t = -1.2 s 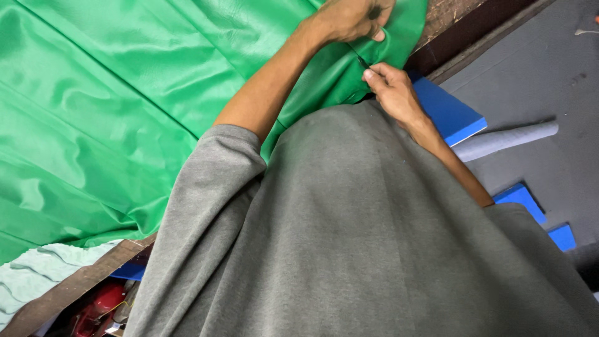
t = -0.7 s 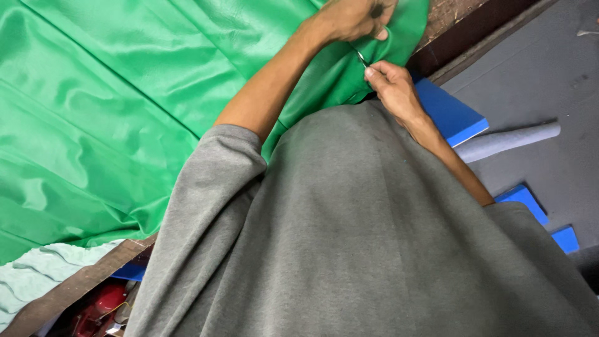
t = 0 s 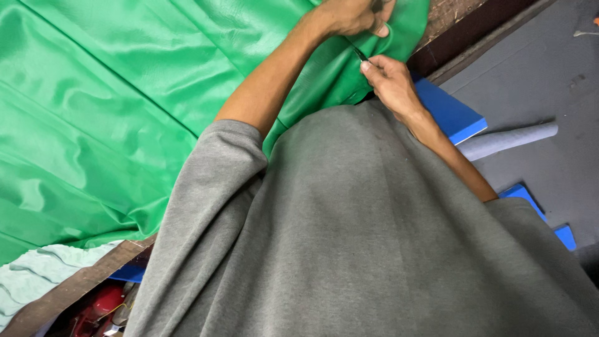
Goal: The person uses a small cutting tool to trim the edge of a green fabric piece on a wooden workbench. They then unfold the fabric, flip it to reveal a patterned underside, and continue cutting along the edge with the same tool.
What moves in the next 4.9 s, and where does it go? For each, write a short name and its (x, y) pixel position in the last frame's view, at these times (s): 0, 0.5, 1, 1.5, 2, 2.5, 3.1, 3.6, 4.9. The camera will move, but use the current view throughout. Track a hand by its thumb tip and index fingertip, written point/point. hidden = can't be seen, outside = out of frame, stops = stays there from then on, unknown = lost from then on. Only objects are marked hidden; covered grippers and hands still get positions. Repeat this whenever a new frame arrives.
small metal cutting tool: (363, 57) (362, 58) (363, 53) (360, 50) (360, 48) (361, 44) (354, 58) (359, 50) (368, 48)
large green fabric sheet: (155, 94) (155, 93) (156, 94) (157, 94) (157, 94) (158, 95) (152, 90) (150, 92) (171, 107)
left hand: (399, 32)/(384, 21) (402, 31)/(388, 20) (408, 23)/(395, 22) (408, 30)/(394, 18) (407, 32)/(394, 21) (407, 34)/(395, 21) (360, 41)/(365, 22) (391, 14)/(391, 15) (395, 20)/(398, 17)
right hand: (364, 64)/(360, 72) (365, 63)/(362, 72) (362, 59)/(359, 67) (362, 55)/(359, 64) (361, 52)/(358, 62) (360, 48)/(358, 60) (355, 64)/(354, 65) (363, 54)/(357, 66) (374, 41)/(372, 58)

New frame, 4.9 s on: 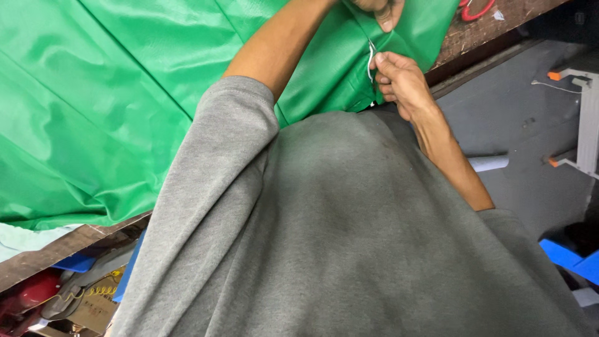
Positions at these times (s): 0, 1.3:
left hand: (404, 40)/(407, 37) (414, 39)/(419, 33)

